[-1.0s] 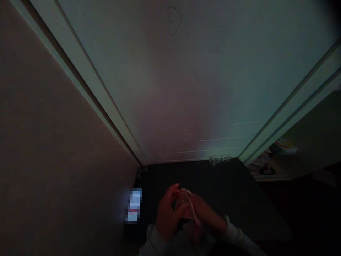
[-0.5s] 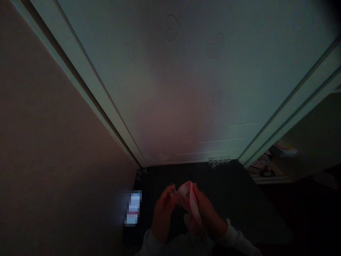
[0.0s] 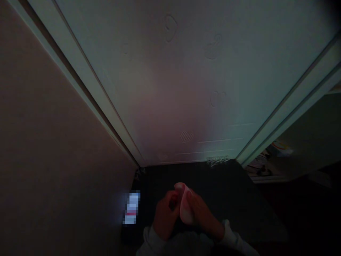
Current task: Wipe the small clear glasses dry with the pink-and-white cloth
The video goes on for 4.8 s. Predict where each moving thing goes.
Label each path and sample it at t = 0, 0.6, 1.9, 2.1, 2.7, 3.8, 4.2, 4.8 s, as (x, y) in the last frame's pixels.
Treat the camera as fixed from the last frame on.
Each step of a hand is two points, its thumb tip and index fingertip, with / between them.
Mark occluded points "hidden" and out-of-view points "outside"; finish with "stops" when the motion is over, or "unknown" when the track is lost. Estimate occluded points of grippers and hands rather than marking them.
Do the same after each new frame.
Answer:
left hand: (182, 203)/(183, 199) (181, 209)/(178, 198) (179, 199)/(178, 195) (177, 201)/(177, 194) (175, 205)/(175, 194) (180, 209)/(179, 202) (186, 212)/(185, 212) (189, 214)/(189, 216)

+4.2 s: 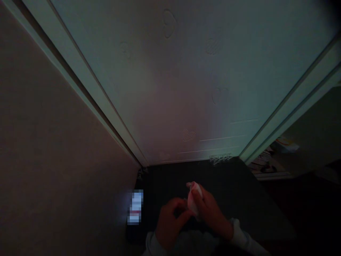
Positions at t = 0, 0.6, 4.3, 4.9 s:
right hand: (192, 189)/(186, 190) (187, 190)/(189, 199) unknown

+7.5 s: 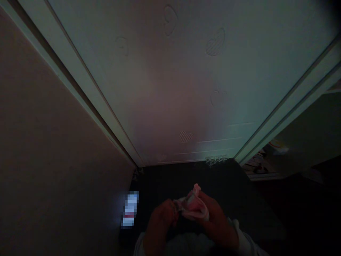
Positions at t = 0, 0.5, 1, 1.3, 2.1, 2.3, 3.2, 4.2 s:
small clear stemmed glass: (182, 205) (181, 202) (181, 203) (182, 201) (182, 197) (183, 200) (181, 207) (182, 204)
pink-and-white cloth: (194, 204) (196, 202) (195, 201) (197, 199) (195, 196) (194, 196) (192, 212) (192, 195)
left hand: (172, 205)/(176, 224) (176, 209)/(173, 195) (178, 213)/(174, 201) (180, 209)/(177, 200) (176, 201)/(174, 197) (177, 203)/(175, 198) (176, 208)/(176, 202) (173, 204)/(172, 199)
right hand: (189, 211)/(187, 216) (187, 205)/(188, 210) (189, 207)/(186, 206) (191, 204)/(191, 200) unknown

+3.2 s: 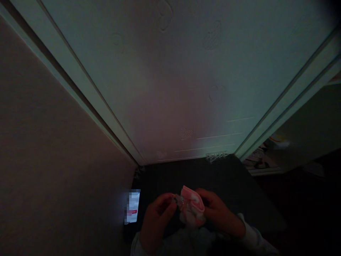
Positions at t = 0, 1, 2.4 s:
pink-and-white cloth: (192, 207) (192, 190) (195, 205)
right hand: (192, 207)/(189, 207) (198, 185)/(192, 185) (193, 199)/(192, 192)

